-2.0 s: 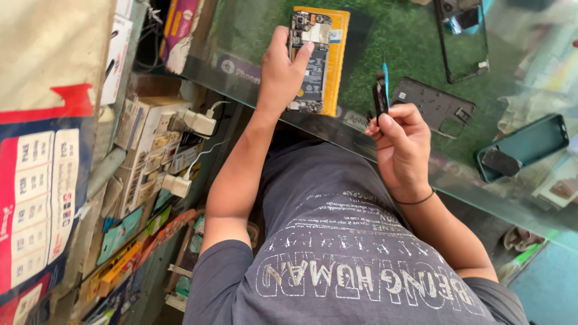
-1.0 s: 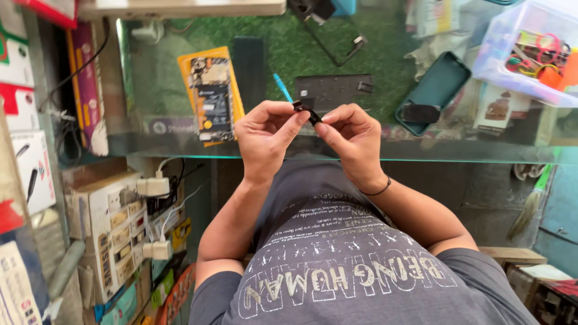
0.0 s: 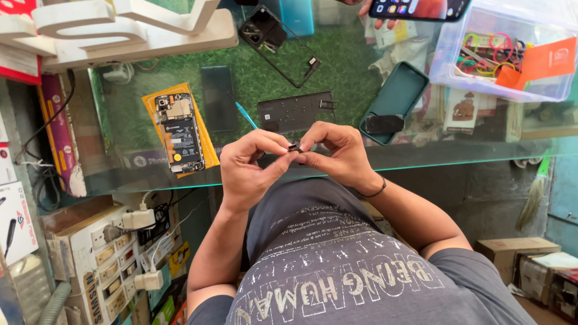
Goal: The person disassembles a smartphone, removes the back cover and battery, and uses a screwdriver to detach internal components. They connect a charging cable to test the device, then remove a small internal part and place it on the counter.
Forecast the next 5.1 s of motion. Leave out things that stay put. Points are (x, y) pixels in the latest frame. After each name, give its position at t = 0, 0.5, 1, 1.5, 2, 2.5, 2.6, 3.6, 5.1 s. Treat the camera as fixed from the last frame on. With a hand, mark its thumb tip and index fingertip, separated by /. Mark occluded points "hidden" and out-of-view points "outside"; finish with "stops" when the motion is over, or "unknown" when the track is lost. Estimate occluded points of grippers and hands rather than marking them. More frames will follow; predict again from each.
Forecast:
black flex ribbon cable: (295, 149) (294, 162) (285, 177) (273, 180) (267, 179) (257, 170) (252, 169) (250, 168) (247, 153)
left hand: (293, 156)/(283, 150) (293, 170)/(283, 152) (282, 184)/(273, 164) (266, 184)/(260, 165) (256, 180)/(252, 164) (240, 174)/(237, 160) (230, 171)/(226, 158) (182, 143)/(164, 133) (231, 147)/(222, 140)
right hand: (301, 158)/(306, 151) (297, 169)/(301, 161) (287, 184)/(290, 177) (274, 183)/(277, 176) (266, 183)/(270, 178) (255, 176)/(258, 170) (251, 175)/(254, 169) (250, 172)/(252, 166) (254, 149)/(255, 143)

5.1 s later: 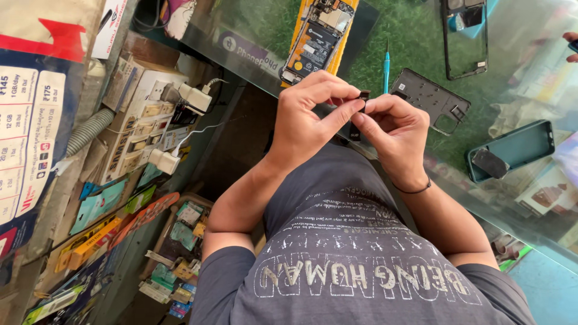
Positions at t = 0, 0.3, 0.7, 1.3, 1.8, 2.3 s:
black flex ribbon cable: (359, 116) (356, 123) (384, 141) (374, 210) (355, 221) (337, 221)
left hand: (360, 102)/(358, 91) (355, 111)/(355, 104) (352, 158)/(363, 162) (351, 228)/(370, 236) (333, 258)/(342, 253) (327, 265)/(311, 247)
right hand: (357, 116)/(362, 110) (359, 116)/(366, 110) (384, 130)/(396, 132) (374, 208)/(378, 206) (371, 209)/(371, 195) (362, 196)/(365, 185)

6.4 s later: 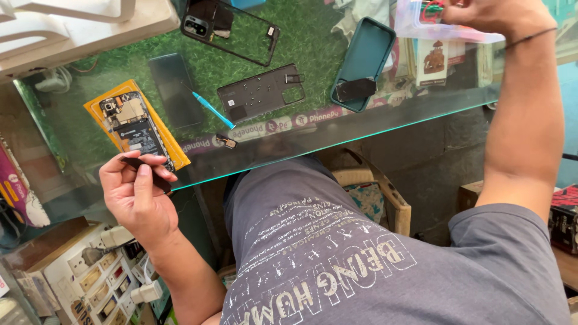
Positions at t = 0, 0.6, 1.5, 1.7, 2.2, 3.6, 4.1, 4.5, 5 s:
black flex ribbon cable: (149, 173) (156, 174) (183, 153) (194, 155) (186, 160) (183, 158) stops
small white cleaning brush: hidden outside (197, 134) (182, 143) (177, 147) (186, 137) (185, 139) (188, 140) (182, 138)
left hand: (142, 166)/(133, 157) (154, 167)/(141, 146) (174, 153)/(177, 141) (180, 156)/(182, 143) (174, 157)/(176, 146) (173, 155)/(177, 144) (172, 154)/(178, 144) (175, 156)/(179, 145) (170, 155)/(175, 145)

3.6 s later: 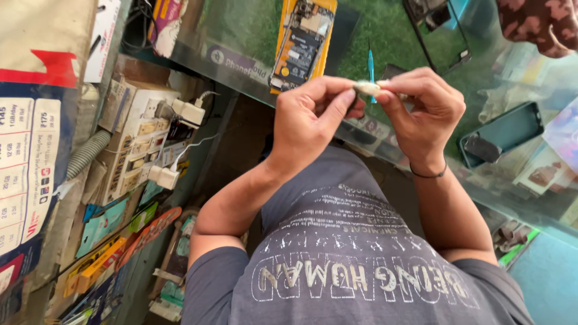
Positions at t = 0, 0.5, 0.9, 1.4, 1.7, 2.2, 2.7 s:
small white cleaning brush: (368, 88) (370, 89) (369, 90) (370, 86) (356, 83) (356, 82) (365, 80)

